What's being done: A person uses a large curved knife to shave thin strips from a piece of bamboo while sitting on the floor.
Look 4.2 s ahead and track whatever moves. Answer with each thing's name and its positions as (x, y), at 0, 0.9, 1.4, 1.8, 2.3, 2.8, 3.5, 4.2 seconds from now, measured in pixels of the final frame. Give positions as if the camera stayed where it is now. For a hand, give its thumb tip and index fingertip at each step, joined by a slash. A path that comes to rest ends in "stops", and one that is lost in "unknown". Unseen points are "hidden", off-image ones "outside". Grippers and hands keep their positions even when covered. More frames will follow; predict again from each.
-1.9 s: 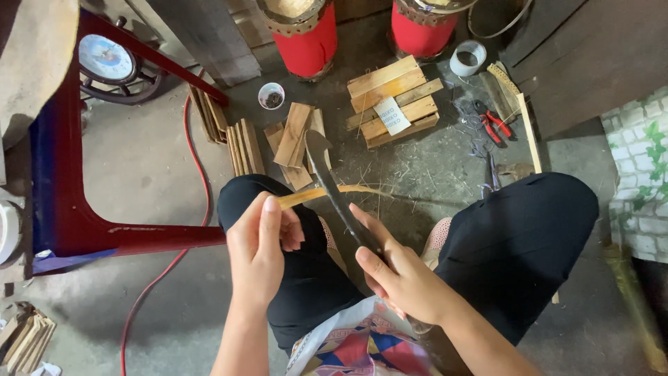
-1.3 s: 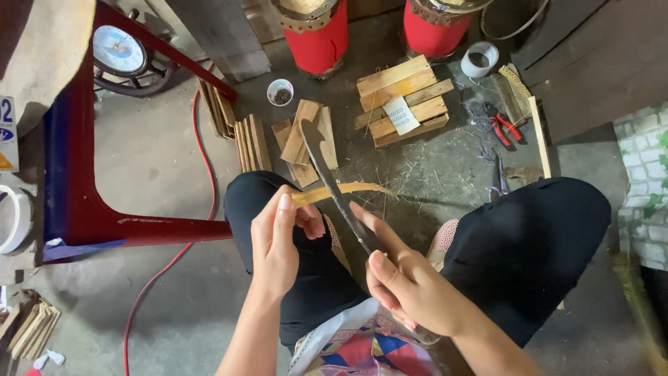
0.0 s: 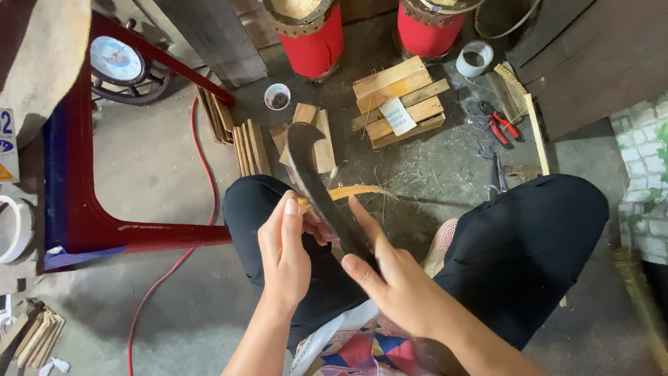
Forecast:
large curved knife: (338, 227) (338, 226) (341, 219) (336, 218) (356, 216) (366, 215) (341, 223) (368, 215)
left hand: (292, 203)/(318, 220) (287, 198)/(304, 226) (284, 195)/(305, 221) (280, 197)/(302, 222) (281, 198)/(303, 222) (277, 200)/(299, 223) (269, 198)/(292, 221) (265, 196)/(288, 220)
right hand: (347, 257)/(355, 199) (346, 262)/(347, 212) (350, 252)/(353, 210) (350, 253)/(349, 215) (361, 240)/(361, 215) (368, 241)/(368, 214) (357, 265)/(351, 230) (369, 245)/(365, 229)

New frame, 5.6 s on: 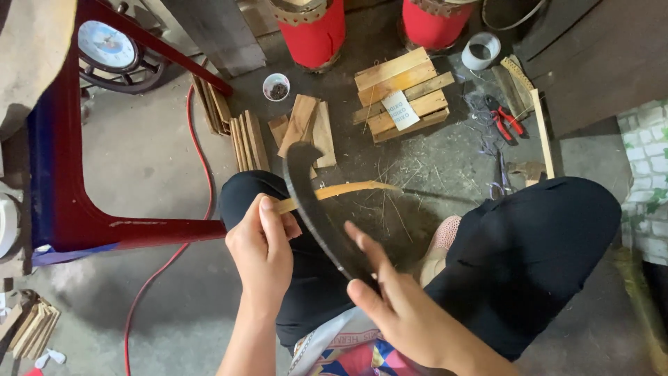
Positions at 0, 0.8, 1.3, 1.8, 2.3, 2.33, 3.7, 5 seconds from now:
large curved knife: (334, 242) (340, 226) (377, 213) (407, 210) (415, 191) (415, 191) (358, 221) (345, 233)
long thin bamboo strip: (344, 188) (352, 201) (346, 202) (335, 187) (377, 183) (379, 181) (361, 131) (377, 161)
left hand: (266, 201)/(288, 223) (285, 221)/(303, 246) (268, 223)/(289, 245) (215, 226)/(247, 237) (199, 247)/(225, 264) (201, 248)/(227, 265) (321, 224)/(314, 213) (306, 252)/(310, 225)
right hand: (356, 280)/(353, 228) (353, 257)/(350, 207) (379, 228)/(375, 192) (425, 209)/(408, 244) (438, 191)/(391, 180) (439, 191)/(392, 179) (377, 264)/(371, 209) (362, 272)/(370, 213)

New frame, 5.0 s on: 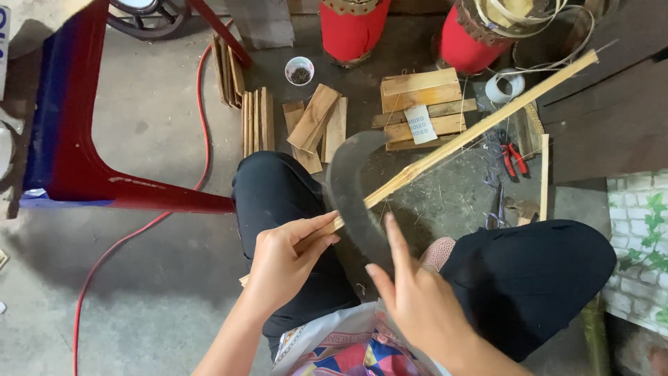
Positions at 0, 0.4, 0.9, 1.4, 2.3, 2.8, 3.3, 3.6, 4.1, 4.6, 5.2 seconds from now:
large curved knife: (364, 232) (368, 228) (362, 232) (367, 231) (358, 236) (363, 234) (368, 235) (359, 239) (362, 239) (389, 228) (399, 231)
long thin bamboo strip: (417, 168) (415, 172) (410, 170) (416, 184) (414, 183) (415, 186) (418, 194) (419, 187) (415, 186) (427, 191) (440, 191)
left hand: (326, 243)/(335, 217) (325, 242)/(333, 218) (319, 240)/(330, 216) (324, 243)/(336, 221) (322, 243)/(331, 223) (328, 243)/(337, 224) (328, 246)/(343, 227) (328, 246)/(340, 227) (328, 244)/(340, 225) (338, 250)/(346, 228) (366, 256)/(375, 237)
right hand: (374, 273)/(394, 217) (376, 267)/(396, 214) (375, 269)/(393, 212) (374, 262)/(409, 206) (365, 271)/(383, 213) (370, 271)/(387, 214) (372, 270)/(387, 215) (367, 279)/(380, 221) (369, 278)/(383, 221) (405, 254)/(401, 209) (408, 259)/(421, 209)

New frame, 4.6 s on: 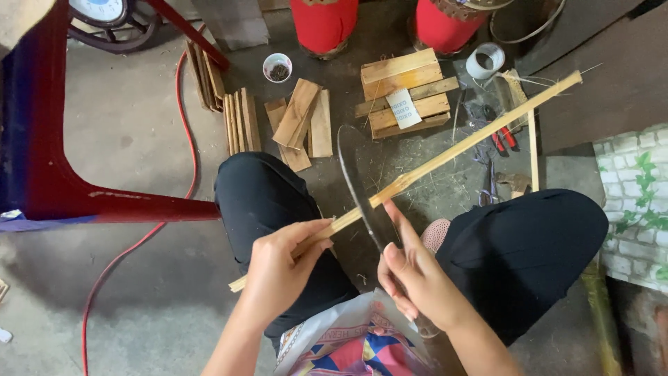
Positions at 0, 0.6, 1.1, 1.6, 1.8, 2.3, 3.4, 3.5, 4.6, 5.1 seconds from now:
large curved knife: (371, 221) (381, 224) (369, 226) (372, 228) (366, 227) (390, 219) (385, 221) (385, 223) (415, 213) (407, 216)
long thin bamboo strip: (405, 181) (419, 178) (422, 175) (415, 160) (413, 161) (420, 174) (420, 170) (411, 167) (419, 174) (425, 181)
left hand: (321, 249)/(328, 226) (351, 253)/(358, 233) (361, 258)/(364, 234) (355, 242)/(356, 224) (354, 241)/(353, 225) (348, 250)/(353, 231) (353, 245)/(354, 226) (349, 243)/(351, 225) (349, 248)/(352, 229) (351, 250)/(356, 230)
right hand: (386, 247)/(382, 201) (391, 251)/(403, 199) (375, 256)/(407, 198) (372, 265)/(402, 196) (369, 267)/(403, 196) (397, 252)/(401, 193) (385, 256)/(399, 193) (386, 258)/(407, 192) (435, 254)/(398, 206) (426, 252)/(391, 207)

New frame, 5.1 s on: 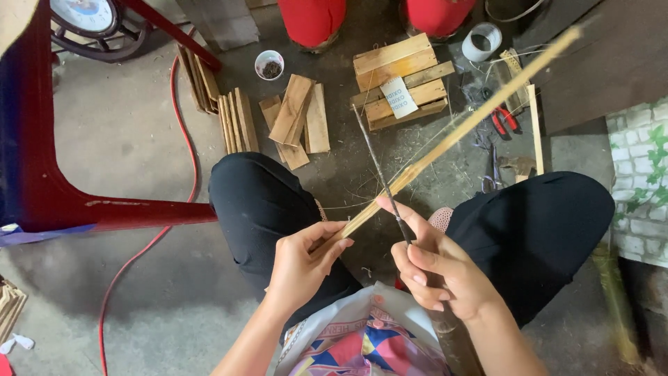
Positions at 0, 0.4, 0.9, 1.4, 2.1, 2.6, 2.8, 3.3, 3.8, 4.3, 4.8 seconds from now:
large curved knife: (395, 209) (371, 221) (360, 227) (362, 222) (362, 220) (370, 238) (368, 238) (350, 267) (376, 234) (383, 222) (366, 222)
long thin bamboo strip: (414, 170) (420, 174) (410, 165) (408, 178) (403, 160) (412, 152) (424, 164) (410, 161) (412, 190) (403, 185) (396, 185)
left hand: (343, 246)/(347, 226) (348, 246)/(350, 228) (333, 242)/(337, 222) (324, 233)/(336, 216) (334, 237)/(342, 214) (353, 241)/(355, 228) (355, 245)/(361, 236) (356, 235)/(354, 221) (341, 252)/(345, 236) (332, 243)/(335, 227) (334, 235)/(335, 217)
right hand: (414, 246)/(380, 200) (382, 256)/(368, 207) (363, 262)/(381, 196) (365, 257)/(389, 190) (367, 256)/(383, 188) (375, 277)/(402, 203) (374, 276)/(406, 205) (364, 299)/(389, 227) (382, 265)/(408, 207) (385, 254)/(402, 198) (374, 249)/(387, 192)

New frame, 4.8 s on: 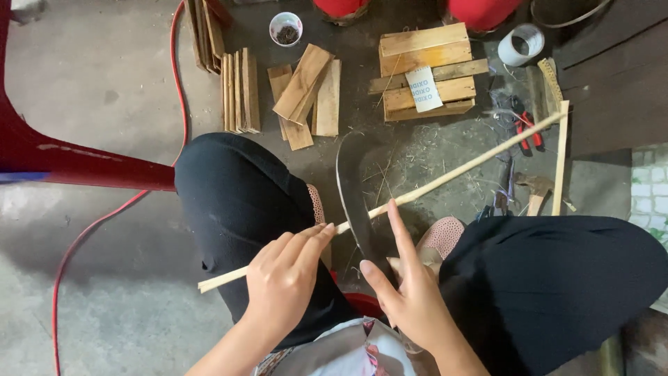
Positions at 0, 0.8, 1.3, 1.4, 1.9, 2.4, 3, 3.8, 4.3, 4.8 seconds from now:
large curved knife: (363, 234) (372, 223) (363, 231) (365, 231) (371, 230) (335, 261) (373, 234) (370, 234) (510, 201) (411, 214)
long thin bamboo strip: (407, 197) (416, 175) (399, 158) (401, 163) (415, 177) (416, 173) (418, 184) (420, 195) (356, 180) (359, 159)
left hand: (322, 244)/(326, 224) (332, 243)/(337, 224) (329, 231)/(335, 215) (327, 228)/(335, 213) (331, 238)/(339, 223) (338, 239)/(340, 221) (329, 244)/(337, 228) (323, 246)/(333, 231) (267, 242)/(277, 230) (280, 227)/(291, 221)
right hand: (367, 268)/(394, 203) (376, 259)/(386, 207) (367, 270)/(383, 209) (369, 271)/(390, 208) (369, 267)/(397, 204) (343, 298)/(382, 223) (374, 271)/(413, 205) (373, 268)/(379, 215) (490, 233)/(520, 190) (419, 261)/(423, 190)

